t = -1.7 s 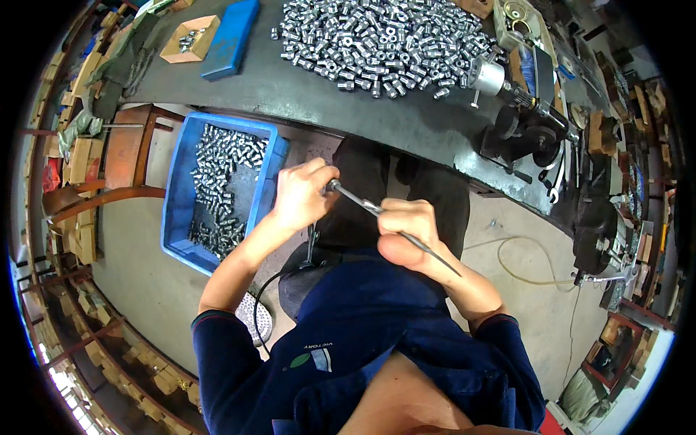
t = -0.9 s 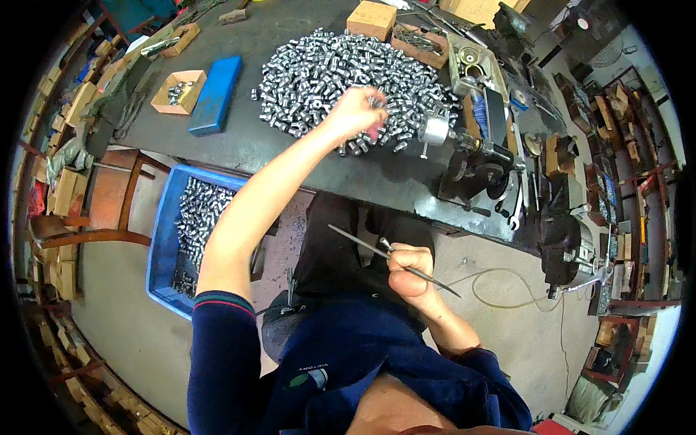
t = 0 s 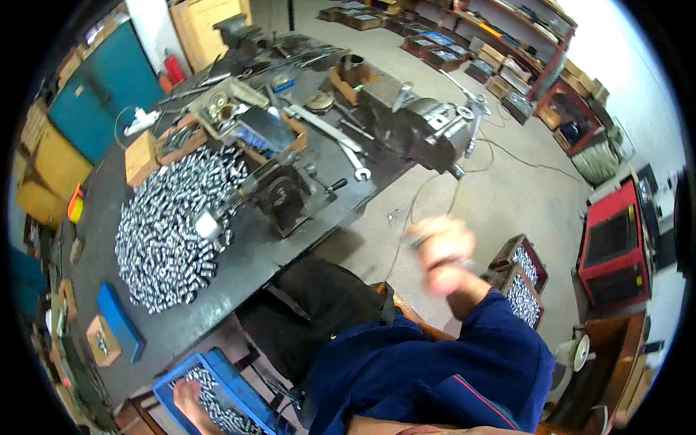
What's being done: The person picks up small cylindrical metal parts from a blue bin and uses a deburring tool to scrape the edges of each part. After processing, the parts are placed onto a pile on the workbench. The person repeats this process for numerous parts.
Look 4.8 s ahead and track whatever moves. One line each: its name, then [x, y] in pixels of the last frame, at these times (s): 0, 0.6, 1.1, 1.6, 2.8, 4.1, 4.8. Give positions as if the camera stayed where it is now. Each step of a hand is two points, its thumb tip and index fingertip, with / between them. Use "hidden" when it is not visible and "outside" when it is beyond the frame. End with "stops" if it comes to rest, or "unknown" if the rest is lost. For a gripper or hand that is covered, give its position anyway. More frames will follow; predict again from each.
long round metal file: [444, 261] [491, 147] [511, 120] [406, 276] [315, 334] [291, 328] [273, 358]
short metal plug tool: hidden hidden hidden hidden hidden [281, 321] [247, 363]
silver air blow gun: [476, 109] [477, 111] [503, 87] [365, 322] [295, 358] [288, 368] [288, 368]
small cylindrical metal part: hidden hidden hidden hidden hidden [223, 414] [230, 375]
left hand: [185, 385]/[183, 381] [192, 388]/[190, 384] [200, 389]/[199, 384] [201, 380]/[199, 373] [244, 420]/[240, 420] [214, 418]/[217, 412] [216, 372]/[232, 368]
right hand: [449, 303]/[433, 266] [486, 140]/[485, 145] [509, 112]/[504, 116] [397, 288]/[408, 284] [316, 341]/[324, 338] [293, 320]/[305, 318] [277, 377]/[276, 358]

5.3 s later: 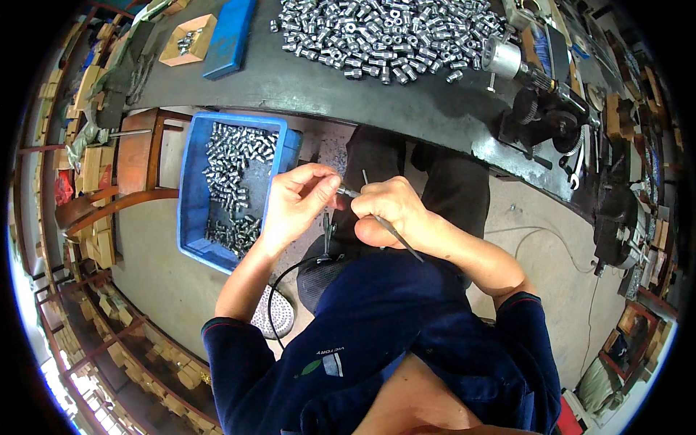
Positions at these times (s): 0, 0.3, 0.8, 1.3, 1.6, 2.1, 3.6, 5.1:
long round metal file: [381, 219] [385, 219] [418, 210] [413, 225] [394, 215] [458, 199] [442, 216] [397, 228]
short metal plug tool: [349, 192] [355, 191] [392, 185] [388, 203] [354, 186] [449, 175] [440, 199] [365, 200]
small cylindrical metal part: [335, 187] [336, 182] [315, 172] [321, 175] [339, 182] [383, 70] hidden hidden
left hand: [335, 179]/[338, 179] [343, 188]/[345, 174] [323, 174]/[324, 163] [321, 183]/[322, 168] [340, 191]/[343, 174] [378, 75]/[380, 61] [260, 232]/[252, 230] [355, 192]/[352, 187]
right hand: [363, 231]/[376, 220] [365, 228]/[379, 219] [402, 230]/[427, 221] [403, 255]/[427, 235] [370, 228]/[389, 214] [446, 219]/[466, 218] [441, 221]/[458, 233] [378, 238]/[390, 228]

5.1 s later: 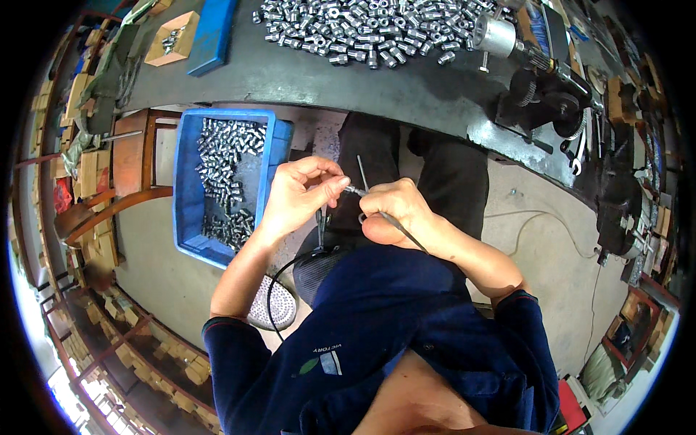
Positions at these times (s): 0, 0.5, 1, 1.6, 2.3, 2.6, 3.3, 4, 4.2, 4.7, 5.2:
long round metal file: [389, 219] [394, 215] [410, 225] [408, 199] [430, 209] [426, 206] [423, 205] [424, 203] [417, 207] [392, 221] [391, 226]
short metal plug tool: [356, 190] [366, 192] [392, 202] [387, 178] [418, 189] [420, 187] [413, 186] [412, 186] [404, 189] [356, 196] [358, 200]
small cylindrical metal part: [340, 184] [344, 181] [322, 173] [328, 159] hidden hidden hidden hidden hidden hidden hidden
small cylindrical metal part: hidden hidden hidden hidden hidden hidden hidden [238, 209] [240, 174] [333, 190] [340, 194]
left hand: [344, 182]/[342, 177] [356, 189]/[356, 179] [323, 179]/[322, 165] [327, 166]/[329, 152] [354, 20]/[359, 2] [226, 167]/[227, 156] [247, 224]/[244, 219] [242, 211]/[240, 208] [243, 182]/[234, 171] [334, 201]/[335, 185] [348, 208]/[354, 192]
right hand: [370, 229]/[383, 218] [373, 231]/[392, 217] [401, 245]/[423, 236] [397, 220]/[422, 211] [418, 228]/[442, 224] [421, 222]/[442, 221] [415, 223]/[436, 218] [423, 217]/[437, 218] [410, 225]/[430, 219] [365, 239]/[390, 223] [361, 241]/[390, 223]

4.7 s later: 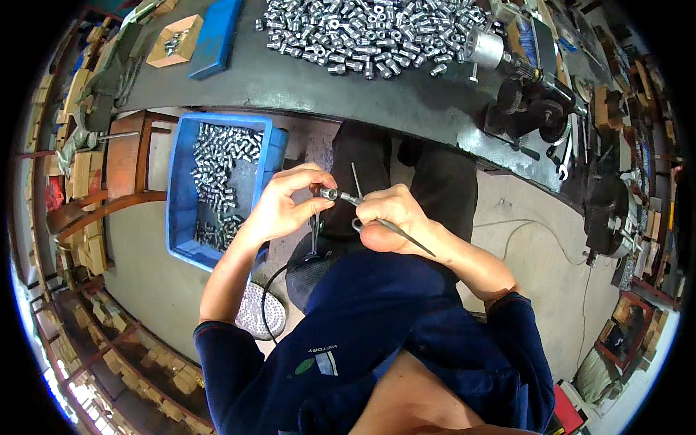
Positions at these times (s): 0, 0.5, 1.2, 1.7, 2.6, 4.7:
long round metal file: [385, 223] [385, 228] [399, 230] [367, 218] [388, 212] [421, 206]
short metal plug tool: [350, 199] [352, 203] [375, 210] [332, 191] [352, 182] [421, 190]
small cylindrical metal part: [328, 194] [335, 196] [308, 178] [322, 189] [325, 169] hidden
left hand: [329, 204]/[330, 188] [342, 211]/[349, 195] [307, 184]/[312, 171] [328, 195]/[332, 179] [321, 174]/[328, 161] [244, 239]/[240, 237]
right hand: [359, 240]/[383, 225] [355, 242]/[383, 225] [388, 263]/[414, 240] [343, 229]/[361, 215] [362, 226]/[386, 214] [417, 222]/[438, 224]

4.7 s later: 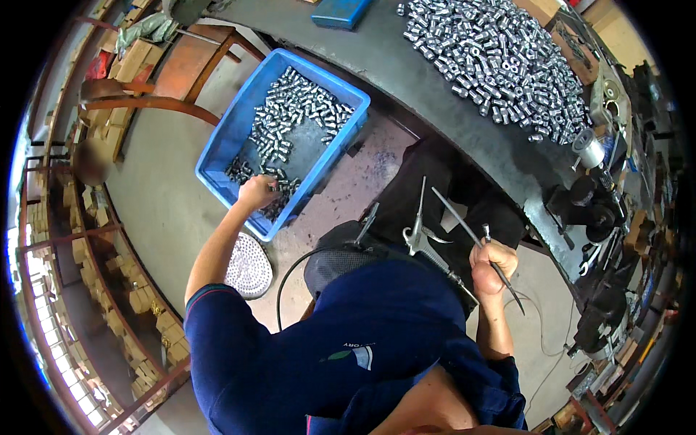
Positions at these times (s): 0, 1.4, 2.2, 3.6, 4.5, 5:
long round metal file: [480, 246] [448, 242] [448, 239] [480, 253] [473, 241] [463, 232]
short metal plug tool: [486, 232] [434, 211] [430, 199] [471, 224] [459, 209] [445, 190]
small cylindrical metal part: [273, 186] [400, 180] [405, 182] [404, 168] [398, 171] [426, 187]
left hand: [277, 196]/[273, 191] [402, 161]/[406, 178] [405, 157]/[413, 187] [406, 176]/[412, 168] [397, 178]/[406, 165] [417, 197]/[429, 182]
right hand: [474, 258]/[484, 267] [430, 250]/[449, 246] [429, 242]/[439, 237] [465, 266]/[482, 264] [458, 249]/[473, 247] [434, 229]/[455, 227]

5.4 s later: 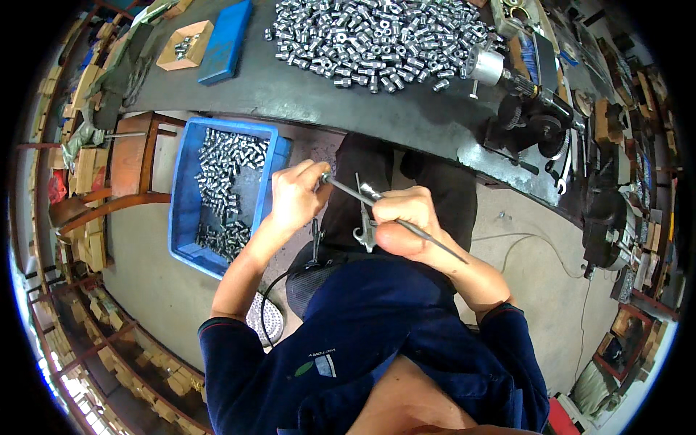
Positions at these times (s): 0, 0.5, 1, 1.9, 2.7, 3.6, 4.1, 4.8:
long round metal file: [396, 220] [446, 211] [439, 221] [417, 222] [412, 222] [380, 239] [385, 231] [405, 222]
short metal plug tool: [371, 191] [439, 187] [440, 204] [416, 204] [405, 202] [351, 213] [362, 208] [385, 197]
small cylindrical metal part: [324, 177] [353, 129] [332, 44] hidden hidden hidden hidden hidden
small cylindrical metal part: hidden hidden hidden hidden [232, 209] [339, 207] [329, 184] [308, 174]
left hand: [326, 184]/[327, 170] [352, 136]/[351, 124] [341, 53]/[343, 40] [235, 258]/[234, 254] [229, 214]/[233, 212] [344, 198]/[345, 200] [320, 177]/[334, 178] [292, 165]/[318, 175]
right hand: [379, 237]/[404, 225] [432, 231]/[453, 229] [432, 240]/[449, 241] [417, 230]/[432, 239] [412, 237]/[427, 236] [364, 250]/[377, 239] [374, 246]/[390, 236] [385, 245]/[416, 230]

